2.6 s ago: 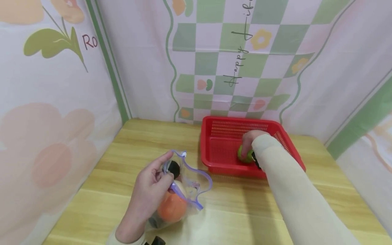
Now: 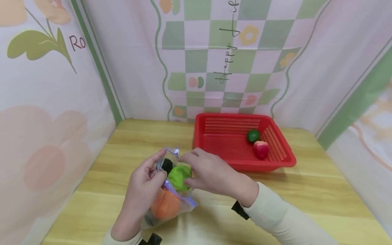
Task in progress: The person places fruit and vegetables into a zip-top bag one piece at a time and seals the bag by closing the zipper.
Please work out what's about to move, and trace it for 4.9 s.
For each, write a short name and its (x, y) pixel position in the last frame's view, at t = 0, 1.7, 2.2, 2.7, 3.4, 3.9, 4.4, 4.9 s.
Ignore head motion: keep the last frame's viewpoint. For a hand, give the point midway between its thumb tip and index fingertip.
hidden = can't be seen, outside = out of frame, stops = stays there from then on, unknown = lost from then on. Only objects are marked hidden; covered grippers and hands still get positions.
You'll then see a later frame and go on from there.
dark green lime: (254, 137) (248, 136) (247, 136) (248, 139) (246, 147) (243, 150) (241, 151) (241, 146)
right hand: (190, 171) (256, 138) (255, 140) (256, 136) (251, 144) (249, 146) stops

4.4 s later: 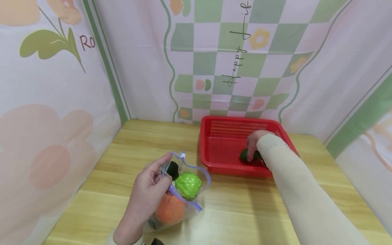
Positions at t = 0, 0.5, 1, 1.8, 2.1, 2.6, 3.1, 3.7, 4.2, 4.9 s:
dark green lime: (248, 156) (248, 151) (239, 137) (216, 152) (202, 167) (182, 175) hidden hidden hidden hidden
right hand: (254, 151) (255, 152) (248, 139) (222, 155) (209, 170) (190, 176) (188, 180) (209, 164) (258, 143) (273, 162)

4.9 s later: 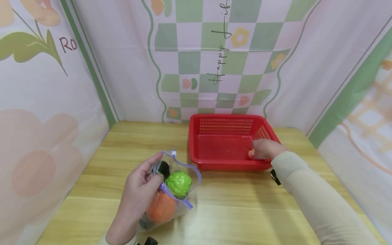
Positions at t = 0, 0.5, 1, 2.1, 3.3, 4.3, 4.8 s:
light green toy cabbage: (179, 184) (179, 184) (178, 184) (177, 183) (176, 185) (178, 183) (177, 173)
red and yellow apple: (254, 154) hidden hidden (190, 154) (164, 165) (166, 166) (155, 164)
left hand: (169, 164) (170, 164) (169, 164) (169, 163) (168, 162) (169, 162) (163, 156)

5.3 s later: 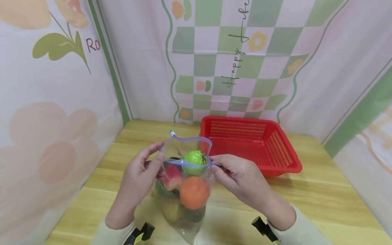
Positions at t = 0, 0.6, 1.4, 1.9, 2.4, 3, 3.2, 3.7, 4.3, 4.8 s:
clear zip-top bag with purple zipper: (184, 186) (187, 186) (205, 171) (206, 180) (206, 182) (204, 186) stops
light green toy cabbage: (194, 163) (195, 162) (193, 164) (197, 173) (201, 175) (199, 179) (199, 180) (200, 181) (200, 180) (200, 176)
dark green lime: (163, 189) (166, 189) (187, 194) (191, 202) (192, 207) (194, 209) (194, 209) (195, 209) (193, 209) (189, 207)
red and yellow apple: (171, 177) (175, 180) (199, 185) (202, 194) (205, 196) (208, 196) (208, 197) (209, 198) (208, 199) (204, 198)
left hand: (171, 148) (183, 135) (168, 143) (170, 154) (176, 158) (180, 159) (180, 159) (181, 161) (180, 160) (174, 158)
right hand: (220, 169) (222, 170) (260, 157) (260, 162) (248, 160) (192, 158) (185, 159) (184, 161) (195, 160) (214, 161)

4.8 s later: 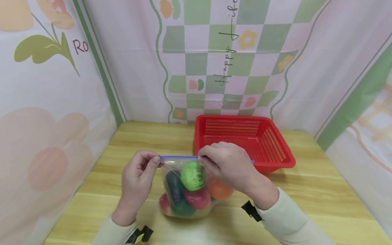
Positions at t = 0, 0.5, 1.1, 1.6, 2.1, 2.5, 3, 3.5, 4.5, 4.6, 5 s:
clear zip-top bag with purple zipper: (197, 186) (196, 186) (193, 188) (195, 188) (194, 188) (194, 188) (194, 189) (192, 190) (180, 184) (174, 182) (158, 176)
light green toy cabbage: (194, 176) (191, 176) (189, 178) (189, 178) (188, 178) (188, 178) (189, 179) (187, 177) (170, 165) (165, 162) (148, 152)
dark green lime: (183, 207) (181, 207) (180, 208) (180, 209) (179, 209) (180, 210) (178, 211) (177, 210) (166, 211) (160, 209) (144, 193)
red and yellow apple: (198, 197) (195, 198) (193, 200) (193, 200) (192, 201) (193, 201) (193, 202) (191, 201) (173, 192) (166, 190) (149, 172)
left hand: (167, 159) (161, 159) (157, 161) (156, 161) (154, 161) (154, 161) (155, 162) (165, 165) (166, 180) (161, 178) (145, 167)
right hand: (207, 159) (219, 161) (226, 164) (235, 165) (244, 165) (248, 165) (239, 170) (222, 188) (202, 183) (196, 179) (180, 169)

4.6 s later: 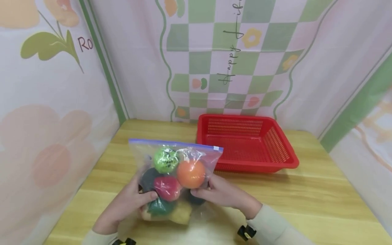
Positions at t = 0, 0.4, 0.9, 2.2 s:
clear zip-top bag with purple zipper: (175, 180) (159, 174) (161, 172) (162, 172)
light green toy cabbage: (166, 161) (150, 150) (153, 149) (156, 148)
dark green lime: (160, 207) (145, 190) (147, 181) (154, 177)
red and yellow apple: (167, 188) (151, 170) (156, 162) (156, 158)
left hand: (162, 176) (146, 164) (147, 159) (146, 157)
right hand: (197, 178) (182, 167) (178, 165) (186, 168)

